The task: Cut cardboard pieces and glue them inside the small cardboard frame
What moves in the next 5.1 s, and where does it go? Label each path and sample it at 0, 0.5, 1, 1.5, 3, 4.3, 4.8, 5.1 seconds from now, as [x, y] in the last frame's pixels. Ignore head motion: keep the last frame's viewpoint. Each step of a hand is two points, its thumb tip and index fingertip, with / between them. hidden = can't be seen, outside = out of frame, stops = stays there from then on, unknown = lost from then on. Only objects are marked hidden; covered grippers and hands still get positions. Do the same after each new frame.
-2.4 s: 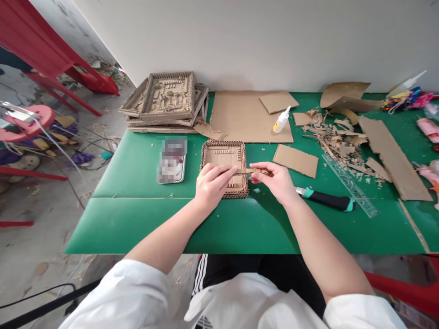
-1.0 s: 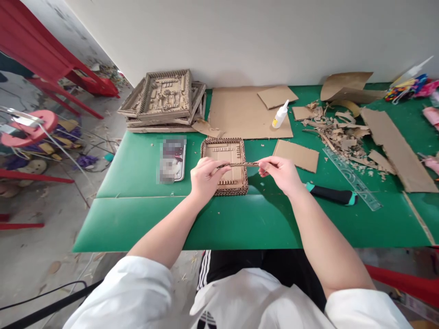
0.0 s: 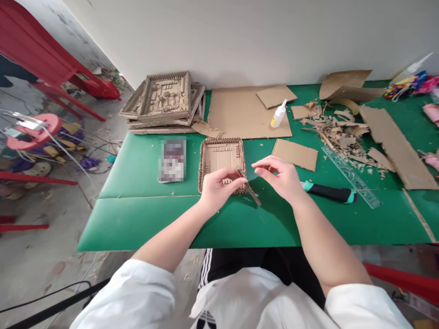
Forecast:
narrow corrugated cardboard strip: [249, 188] [284, 169] [283, 171] [283, 173] [263, 146] [287, 169] stops
curled brown paper liner strip: hidden hidden hidden hidden [345, 147] [337, 157] stops
left hand: [246, 178]/[241, 176] [282, 173]/[286, 165] [277, 174]/[284, 163] [283, 176]/[287, 170] [253, 152]/[245, 147] [286, 176]/[286, 165] [279, 175]/[285, 166] [279, 176]/[287, 166]
right hand: [254, 170]/[251, 169] [291, 172]/[282, 171] [290, 174]/[281, 173] [291, 173]/[289, 178] [355, 151]/[355, 155] [291, 169]/[288, 168] [293, 168]/[289, 168] [292, 170]/[289, 173]

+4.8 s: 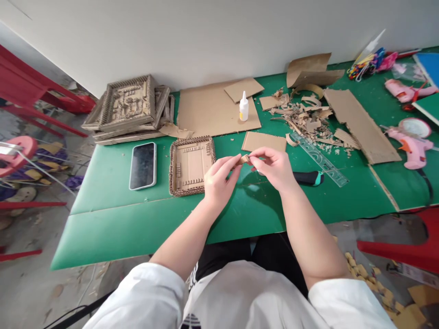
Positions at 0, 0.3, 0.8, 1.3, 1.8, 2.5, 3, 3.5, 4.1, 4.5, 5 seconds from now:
narrow corrugated cardboard strip: [244, 159] [246, 162] [239, 168] [242, 157] [238, 141] [240, 136] [238, 139] [242, 143] [243, 142] [250, 148] [233, 145]
small brown paper scrap: hidden hidden hidden hidden [270, 141] [274, 127] stops
left hand: [239, 167]/[243, 157] [240, 167]/[245, 157] [241, 170]/[242, 160] [232, 168]/[229, 158] [225, 162]/[222, 154] [242, 163]/[233, 154] [243, 166]/[237, 155] [245, 166]/[240, 155] [244, 164]/[244, 158] [242, 162]/[241, 162] [232, 159]/[235, 153]
right hand: [249, 158]/[248, 159] [249, 160]/[248, 163] [244, 166]/[244, 168] [258, 152]/[259, 153] [271, 140]/[269, 137] [244, 155]/[240, 154] [243, 159]/[241, 160] [246, 160]/[246, 162] [244, 163]/[245, 166] [259, 151]/[260, 153] [264, 143]/[264, 142]

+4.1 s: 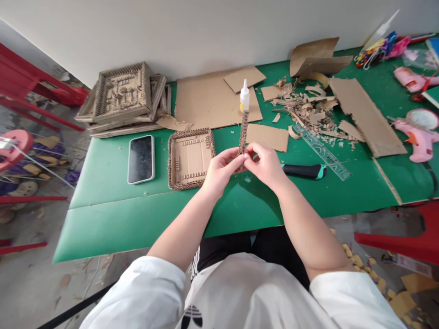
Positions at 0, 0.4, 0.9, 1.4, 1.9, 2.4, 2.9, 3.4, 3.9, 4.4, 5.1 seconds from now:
narrow corrugated cardboard strip: [244, 133] [252, 140] [234, 137] [230, 132] [237, 142] [221, 149] [217, 141] [228, 145] [227, 145] [224, 150] [213, 145]
left hand: [245, 156]/[244, 151] [243, 155]/[242, 155] [232, 152]/[236, 145] [239, 157]/[232, 140] [245, 159]/[240, 144] [233, 151]/[233, 142] [230, 149]/[228, 147] [241, 157]/[238, 151] [240, 156]/[234, 154] [229, 146]/[225, 150] [232, 149]/[227, 146]
right hand: [245, 156]/[246, 159] [261, 143]/[262, 145] [266, 135]/[266, 134] [241, 153]/[239, 153] [243, 156]/[242, 158] [254, 148]/[254, 150] [256, 143]/[250, 139] [242, 154]/[238, 156] [240, 156]/[238, 160] [244, 151]/[242, 154] [238, 160]/[234, 156]

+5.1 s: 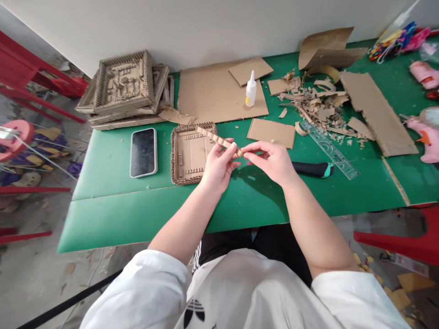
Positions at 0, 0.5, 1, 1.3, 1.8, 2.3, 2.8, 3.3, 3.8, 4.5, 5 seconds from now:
narrow corrugated cardboard strip: [218, 140] [248, 147] [251, 148] [250, 147] [247, 148] [218, 129] [214, 129] [215, 130] [224, 123] [233, 121] [231, 123]
left hand: [239, 144]/[232, 141] [246, 153]/[243, 149] [253, 155]/[250, 148] [251, 155]/[249, 148] [242, 151]/[241, 143] [243, 148]/[230, 147] [243, 149]/[232, 149] [243, 151]/[237, 151] [245, 152]/[238, 149] [246, 156]/[243, 148] [243, 159]/[242, 150]
right hand: [244, 155]/[240, 151] [257, 149]/[253, 141] [252, 152]/[247, 143] [252, 151]/[244, 142] [249, 154]/[243, 147] [247, 152]/[241, 150] [248, 151]/[242, 151] [249, 151]/[242, 152] [250, 150]/[245, 154] stops

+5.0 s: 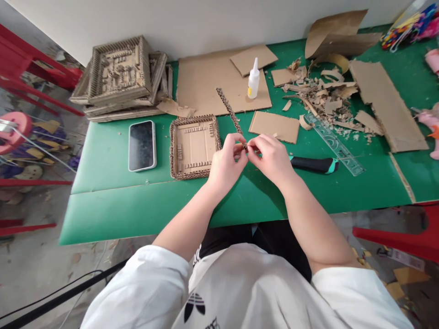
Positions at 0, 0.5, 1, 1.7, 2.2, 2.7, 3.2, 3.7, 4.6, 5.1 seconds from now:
narrow corrugated cardboard strip: [232, 115] [224, 124] [230, 128] [246, 127] [238, 138] [256, 111] [258, 116] [256, 117] [261, 122] [254, 121]
left hand: [244, 154]/[243, 144] [244, 151]/[242, 143] [248, 152]/[245, 143] [247, 151]/[245, 145] [246, 150]/[243, 143] [249, 146]/[247, 139] [250, 147]/[252, 140] [249, 148]/[251, 142] [251, 148]/[252, 141] [246, 146]/[248, 142]
right hand: [251, 146]/[249, 151] [248, 145]/[246, 148] [252, 145]/[250, 147] [254, 142]/[255, 146] [251, 141]/[250, 141] [251, 142]/[248, 144] [256, 136]/[255, 140] [254, 143]/[252, 144] [255, 142]/[255, 143] [251, 144]/[248, 146]

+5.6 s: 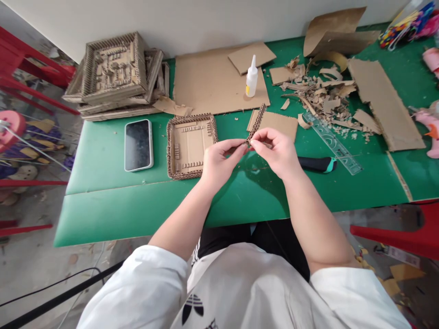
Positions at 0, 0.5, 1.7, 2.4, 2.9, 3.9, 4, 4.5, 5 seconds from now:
narrow corrugated cardboard strip: [257, 124] [252, 116] [247, 125] [233, 135] [245, 144] [239, 123] [236, 122] [221, 119] [233, 120]
left hand: [247, 147]/[249, 143] [246, 146]/[249, 139] [249, 146]/[248, 143] [240, 138]/[239, 135] [243, 148]/[249, 131] [238, 137]/[233, 130] [239, 138]/[232, 131] [240, 140]/[225, 134] [244, 143]/[235, 137]
right hand: [251, 142]/[251, 143] [249, 141]/[252, 142] [252, 145]/[253, 142] [248, 146]/[244, 147] [247, 152]/[242, 140] [247, 144]/[236, 135] [247, 144]/[236, 135] [245, 145]/[239, 144] [249, 144]/[247, 148]

